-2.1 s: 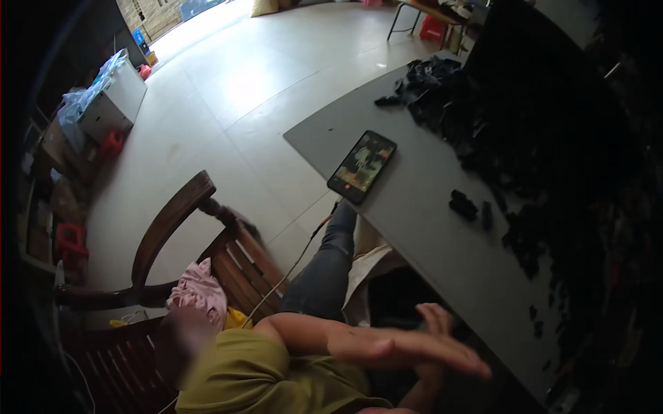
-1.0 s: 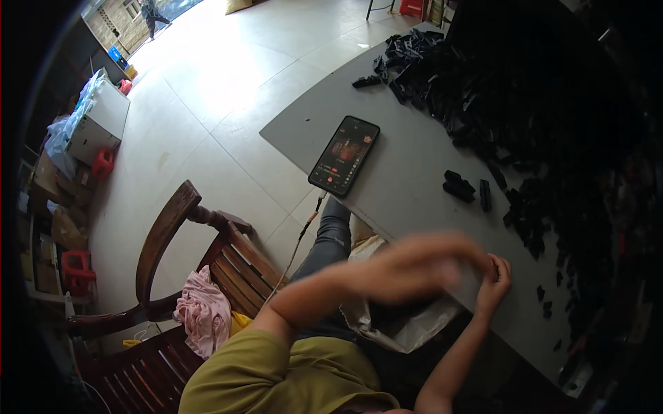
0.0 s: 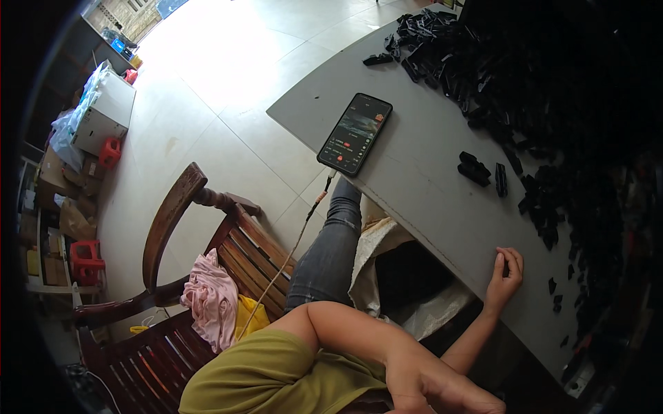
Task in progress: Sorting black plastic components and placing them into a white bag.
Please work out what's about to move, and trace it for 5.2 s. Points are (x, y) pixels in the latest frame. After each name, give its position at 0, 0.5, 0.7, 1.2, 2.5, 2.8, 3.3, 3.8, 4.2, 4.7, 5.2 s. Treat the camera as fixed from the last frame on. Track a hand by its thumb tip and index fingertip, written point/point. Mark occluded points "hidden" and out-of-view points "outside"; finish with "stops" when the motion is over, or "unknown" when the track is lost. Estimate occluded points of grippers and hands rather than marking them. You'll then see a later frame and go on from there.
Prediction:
long black plastic shell: (472, 175) (472, 175) (472, 175) (485, 179) (480, 195) (484, 188) (478, 244) (479, 278) (482, 288) hidden hidden
long black plastic shell: (476, 164) (476, 164) (476, 164) (476, 164) (476, 164) (476, 164) (476, 164) (476, 164) (476, 164) (473, 166) (472, 253)
small black plastic clip: (552, 285) (552, 285) (552, 285) (552, 285) (520, 252) (527, 254) (498, 261) (489, 305) hidden hidden hidden
small black plastic clip: hidden hidden hidden hidden hidden hidden (532, 255) (532, 255) (532, 255) (517, 250) (505, 258)
left hand: outside (354, 173)/(365, 141) (357, 149)/(364, 123) (464, 187)/(481, 167) (469, 194)/(476, 189) (473, 193)/(486, 178) (463, 212)/(473, 215) (450, 226)/(459, 241) (456, 250)/(461, 262) (459, 160)/(466, 145) (464, 259)/(476, 244)
right hand: (502, 254)/(500, 250) (502, 255)/(500, 251) (499, 253)/(497, 250) (517, 265)/(526, 257) (517, 254)/(526, 244) (527, 258)/(535, 244) (490, 264)/(487, 243) (442, 289)/(466, 277) (438, 286)/(467, 272) (514, 257)/(524, 244) (499, 255)/(504, 239)

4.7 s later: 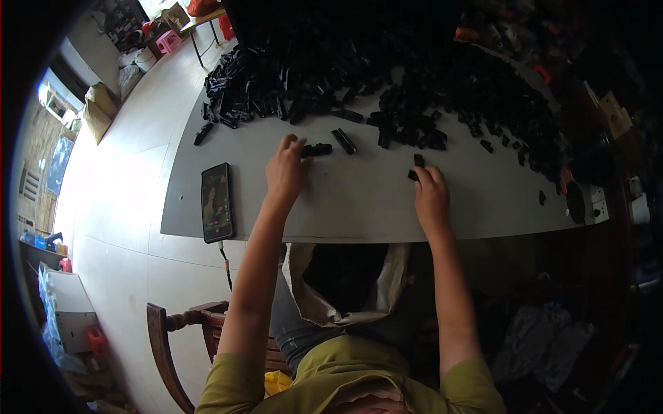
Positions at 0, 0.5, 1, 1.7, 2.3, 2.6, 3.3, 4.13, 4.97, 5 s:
long black plastic shell: (315, 150) (360, 216) (360, 236) (352, 261) hidden hidden hidden hidden hidden hidden
long black plastic shell: (344, 142) (344, 142) (344, 142) (344, 142) (344, 142) (344, 142) (348, 154) (334, 190) stops
small black plastic clip: (413, 175) (387, 196) (390, 218) (388, 261) hidden hidden hidden hidden hidden hidden
small black plastic clip: (418, 160) (418, 160) (418, 160) (418, 160) (418, 160) (418, 160) (424, 172) (364, 187) (362, 191) (362, 192)
left hand: (304, 155)/(299, 140) (359, 225)/(356, 206) (365, 255)/(350, 227) (356, 275)/(360, 250) (366, 287)/(364, 239) (239, 234)/(232, 207) (339, 161)/(347, 142) (344, 190)/(342, 184) stops
right hand: (420, 182)/(419, 165) (385, 197)/(381, 181) (391, 225)/(385, 205) (383, 280)/(380, 252) (370, 283)/(367, 256) (412, 191)/(419, 174) (417, 165)/(425, 153) (368, 190)/(368, 178) (365, 199)/(363, 185) (367, 200)/(365, 186)

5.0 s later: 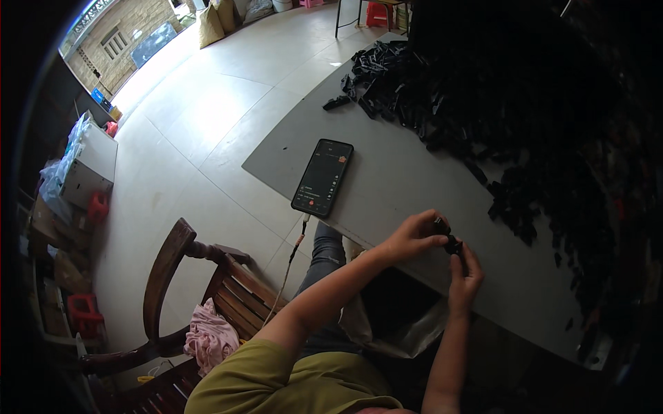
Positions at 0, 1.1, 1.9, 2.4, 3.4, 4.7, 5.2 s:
long black plastic shell: (440, 229) (440, 258) hidden hidden hidden hidden hidden
small black plastic clip: (454, 245) (451, 263) hidden hidden hidden hidden hidden
long black plastic shell: hidden hidden hidden (456, 224) (428, 273) hidden hidden
long black plastic shell: hidden hidden hidden hidden (421, 222) (426, 251) (427, 282)
long black plastic shell: hidden hidden hidden (416, 161) (400, 176) stops
small black plastic clip: hidden hidden hidden (485, 216) (452, 285) hidden hidden
small black plastic clip: hidden hidden hidden hidden (476, 240) (453, 265) hidden
left hand: (445, 234)/(446, 228) (454, 232)/(434, 254) (470, 171)/(479, 136) (460, 217)/(468, 199) (417, 274)/(425, 262) (418, 254)/(425, 243) (433, 233)/(438, 215)
right hand: (454, 254)/(457, 241) (439, 271)/(443, 252) (484, 213)/(494, 200) (482, 223)/(490, 208) (443, 288)/(448, 273) (439, 268)/(445, 255) (482, 202)/(490, 199)

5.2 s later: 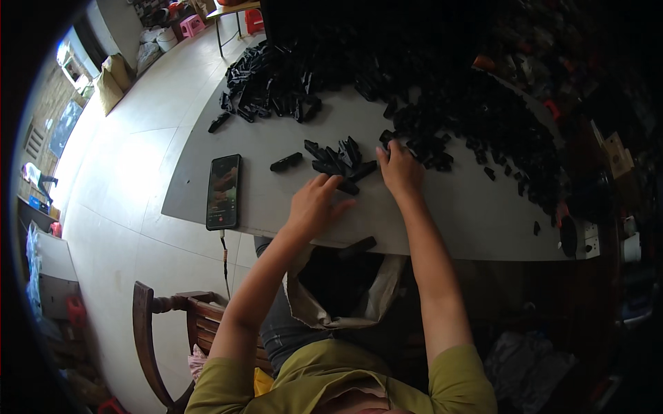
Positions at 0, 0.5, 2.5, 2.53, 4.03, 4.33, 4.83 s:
long black plastic shell: (343, 185) (345, 214) (354, 231) (354, 231) hidden hidden hidden
long black plastic shell: (328, 169) (328, 169) (368, 205) (368, 205) (355, 237) stops
small black plastic clip: (390, 151) (393, 189) hidden hidden hidden hidden hidden
left hand: (341, 200)/(338, 181) (341, 218)/(342, 204) (359, 215)/(359, 205) (359, 216)/(358, 207) (228, 219)/(224, 196) (291, 187)/(297, 163) (327, 194)/(323, 184)
right hand: (383, 152)/(391, 146) (392, 186)/(394, 175) (402, 178)/(401, 169) (407, 177)/(406, 168) (369, 238)/(362, 222) (408, 170)/(410, 159) (417, 168)/(418, 155)

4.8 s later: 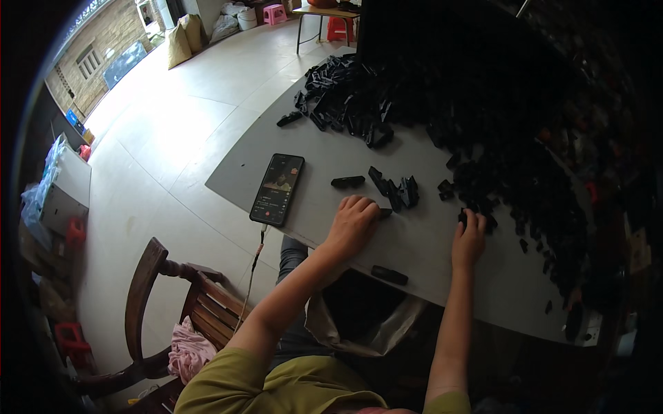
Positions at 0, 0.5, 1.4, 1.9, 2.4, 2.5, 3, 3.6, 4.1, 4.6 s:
long black plastic shell: (378, 213) (382, 214) (385, 223) (388, 226) (396, 235) (389, 234) (395, 244) (394, 258) stops
long black plastic shell: (348, 182) (348, 182) (348, 182) (348, 182) (348, 182) (348, 182) (348, 182) (393, 231) (390, 233) (393, 248)
small black plastic clip: (463, 217) (459, 220) (436, 235) (434, 237) (419, 244) (417, 243) hidden hidden hidden hidden
small black plastic clip: hidden hidden hidden hidden hidden hidden hidden (435, 222) (416, 241) hidden
left hand: (376, 223)/(376, 213) (385, 237)/(391, 225) (376, 227)/(387, 212) (384, 232)/(387, 221) (386, 240)/(394, 226) (383, 240)/(390, 229) (383, 241)/(391, 227) (388, 230)/(391, 221) (380, 239)/(386, 227) (378, 215)/(384, 193)
right hand: (462, 223)/(467, 211) (456, 223)/(460, 215) (428, 238)/(432, 221) (433, 240)/(431, 227) (409, 245)/(409, 232) (409, 245)/(408, 230) (413, 240)/(415, 228) (429, 226)/(432, 214) (407, 247)/(409, 233) (435, 215)/(440, 204)

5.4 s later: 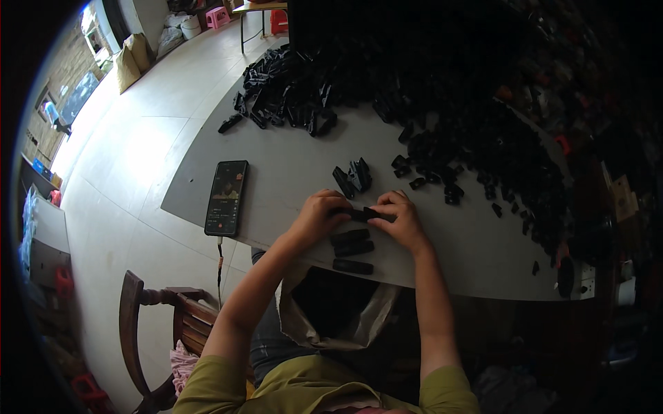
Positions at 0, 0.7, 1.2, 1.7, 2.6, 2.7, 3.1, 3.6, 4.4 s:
long black plastic shell: (349, 213) hidden hidden hidden hidden hidden hidden (378, 236) (378, 236)
long black plastic shell: (339, 190) (351, 207) hidden hidden hidden hidden hidden (369, 222) (369, 222)
long black plastic shell: (344, 182) (344, 182) (344, 182) (349, 178) (376, 201) (372, 201) (381, 206) hidden hidden
long black plastic shell: (356, 178) (356, 178) (356, 178) (356, 178) (356, 178) (356, 178) (356, 178) (359, 177) (372, 202)
small black plastic clip: (417, 183) (378, 209) hidden hidden hidden hidden hidden hidden hidden
small black plastic clip: hidden hidden hidden (419, 186) (401, 203) (400, 204) (403, 210) hidden hidden
small black plastic clip: hidden hidden hidden hidden hidden hidden hidden (404, 168) (406, 183)
left hand: (346, 218)/(349, 207) (349, 216)/(351, 205) (359, 214)/(360, 201) (361, 186)/(353, 170) (372, 208)/(374, 199) (370, 209)/(371, 199) (371, 213)/(374, 202) (349, 184)/(357, 174) (367, 204)/(368, 193)
right hand: (370, 223)/(370, 208) (369, 216)/(367, 201) (417, 185)/(418, 170) (416, 188)/(419, 176) (390, 207)/(389, 195) (392, 209)/(390, 197) (389, 214)/(386, 199) (414, 186)/(409, 168) (410, 184)/(405, 171)

